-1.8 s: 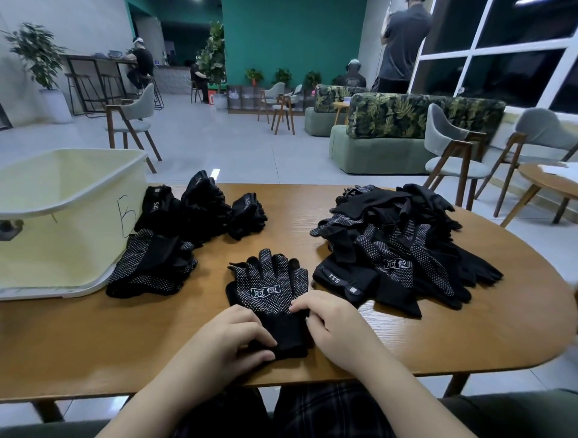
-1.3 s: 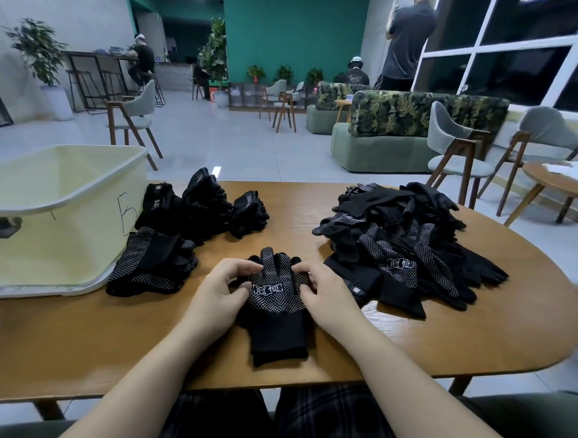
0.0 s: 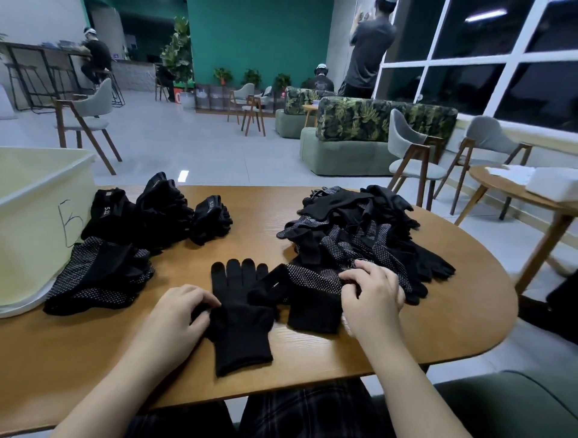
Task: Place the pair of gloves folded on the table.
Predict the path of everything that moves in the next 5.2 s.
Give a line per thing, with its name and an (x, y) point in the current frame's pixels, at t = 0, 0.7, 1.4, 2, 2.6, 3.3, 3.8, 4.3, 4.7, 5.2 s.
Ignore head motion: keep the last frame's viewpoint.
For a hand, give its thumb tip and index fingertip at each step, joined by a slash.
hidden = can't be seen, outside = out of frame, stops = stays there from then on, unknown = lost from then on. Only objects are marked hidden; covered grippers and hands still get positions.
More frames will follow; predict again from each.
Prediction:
black dotted work glove: (305, 294) (305, 294) (305, 294) (295, 285) (329, 284) stops
black dotted work glove: (354, 257) (313, 225) (245, 208) (199, 222) (222, 253) (237, 280) (235, 312) (227, 317) (232, 316) (232, 316)
left hand: (209, 309)/(221, 307) (213, 308)/(225, 304) (236, 187)/(233, 172) (182, 177)/(182, 161) (220, 213)/(233, 204) (230, 314)/(227, 306) (233, 377)/(231, 364) (215, 386)/(223, 372) (218, 384)/(223, 367) (208, 320)/(223, 319)
right hand: (349, 287)/(338, 280) (308, 227)/(295, 214) (269, 227)/(253, 170) (291, 275)/(287, 261) (241, 220)/(241, 215) (257, 298)/(250, 287) (268, 331)/(248, 323) (265, 332)/(235, 328) (245, 269)/(240, 250) (251, 265)/(237, 253)

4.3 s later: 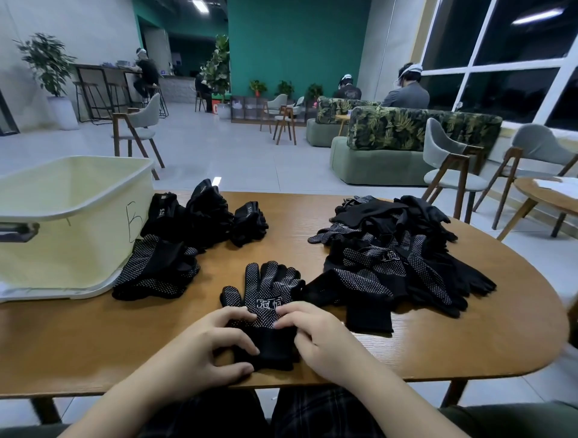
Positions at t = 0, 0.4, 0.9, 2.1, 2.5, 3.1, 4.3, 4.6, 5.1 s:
black dotted work glove: hidden hidden hidden (269, 293) (268, 282) (262, 285) (244, 262) (244, 262) (183, 240)
black dotted work glove: (267, 312) (271, 311) (270, 312) (270, 289) (269, 279) (262, 282) (244, 261) (244, 261) (183, 238)
left hand: (254, 373)/(261, 362) (257, 372)/(262, 357) (249, 314)/(262, 314) (254, 293)/(255, 299) (260, 264)/(246, 249) (245, 289)/(247, 272) (251, 235)/(249, 215) (243, 247)/(245, 233) (170, 219)/(171, 209)
right hand: (298, 330)/(271, 324) (281, 270)/(276, 252) (286, 268)/(273, 255) (275, 302)/(276, 290) (284, 263)/(289, 272) (277, 271)/(279, 265) (243, 261)/(248, 244) (243, 250)/(248, 246) (199, 224)/(198, 216)

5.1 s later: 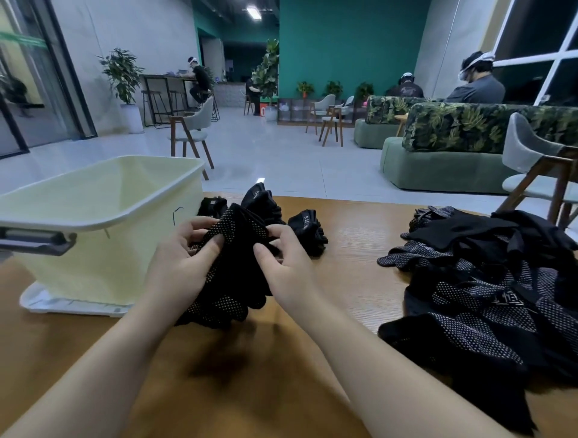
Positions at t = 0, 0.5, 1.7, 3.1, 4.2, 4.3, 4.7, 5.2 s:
black dotted work glove: (470, 352) (470, 352) (470, 352) (348, 342) (342, 312) (344, 332) (350, 349) (361, 363)
black dotted work glove: (235, 265) (209, 273) (203, 278) stops
black dotted work glove: (235, 260) (209, 268) (203, 273) stops
left hand: (220, 233)/(221, 222) (199, 266)/(185, 237) (336, 360)/(339, 332) (374, 409)/(359, 330) (327, 349)/(333, 338) (332, 378)/(331, 366) (349, 418)/(351, 406) (348, 396)/(356, 389)
right hand: (253, 241)/(252, 231) (216, 246)/(225, 225) (391, 335)/(374, 322) (358, 334)/(343, 324) (355, 328)/(357, 322) (355, 347)/(355, 338) (397, 347)/(363, 320) (560, 348)/(574, 317)

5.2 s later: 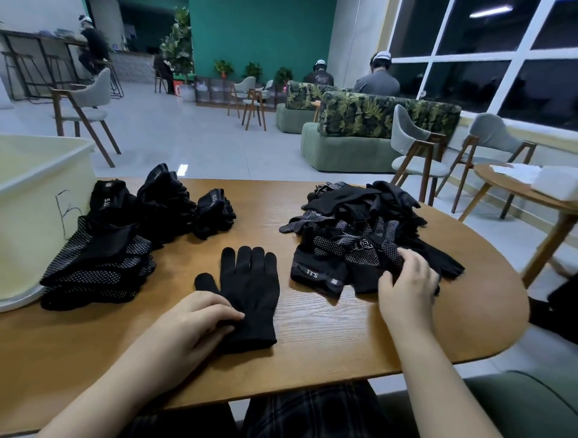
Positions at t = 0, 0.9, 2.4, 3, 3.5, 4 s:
black dotted work glove: (397, 257) (326, 262) (237, 213) (242, 251) (245, 299) (248, 298)
left hand: (234, 325)/(246, 322) (219, 329)/(239, 324) (219, 197)/(219, 190) (214, 276)/(217, 267) (237, 355)/(232, 341) (239, 356)/(252, 340)
right hand: (390, 271)/(399, 249) (321, 259)/(313, 239) (260, 180)/(253, 177) (267, 260)/(257, 253) (274, 310)/(268, 306) (261, 267)/(249, 255)

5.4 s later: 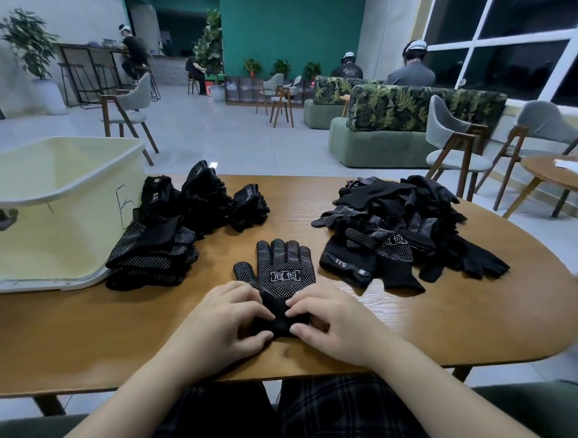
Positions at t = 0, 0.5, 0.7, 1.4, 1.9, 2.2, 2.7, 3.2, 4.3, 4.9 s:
black dotted work glove: hidden hidden hidden (275, 269) (271, 267) (274, 266) (271, 258) (273, 255) (204, 246) (155, 233)
black dotted work glove: (282, 287) (278, 284) (278, 283) (275, 265) (270, 264) (274, 264) (270, 256) (271, 253) (205, 245) (156, 230)
left hand: (274, 339)/(275, 324) (265, 313)/(267, 304) (273, 321)/(271, 296) (267, 266)/(260, 257) (244, 256)/(232, 251) (256, 249)/(243, 241) (258, 224)/(266, 226) (255, 220)/(257, 216) (203, 202)/(210, 196) (121, 209)/(143, 182)
right hand: (289, 324)/(284, 312) (286, 315)/(281, 304) (289, 294)/(285, 295) (289, 240)/(301, 239) (295, 253)/(290, 246) (297, 252)/(293, 244) (293, 254)/(289, 243) (295, 254)/(294, 239) (212, 219)/(205, 209) (150, 197)/(146, 198)

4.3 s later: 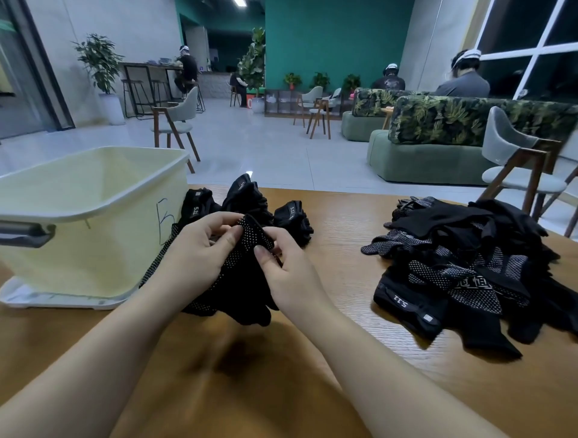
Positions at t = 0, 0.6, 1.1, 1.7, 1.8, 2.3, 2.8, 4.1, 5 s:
black dotted work glove: (244, 275) (193, 252) (206, 257) (177, 258) stops
black dotted work glove: (244, 271) (194, 248) (206, 253) (177, 253) stops
black dotted work glove: (470, 293) (470, 293) (470, 293) (470, 293) (470, 293) (470, 293) (478, 290) (371, 264) (320, 324)
left hand: (246, 225)/(256, 220) (160, 227)/(184, 197) (197, 240)/(198, 225) (248, 247)/(254, 227) (268, 255)/(278, 247) (356, 332)/(359, 300) (406, 332)/(411, 301) (344, 267)/(346, 251) (299, 308)/(291, 276)
right hand: (254, 245)/(248, 232) (190, 214)/(186, 214) (207, 218)/(204, 216) (305, 281)/(291, 270) (327, 294)/(315, 286) (411, 301)/(411, 282) (456, 313)/(461, 289) (392, 242)/(391, 245) (353, 317)/(342, 303)

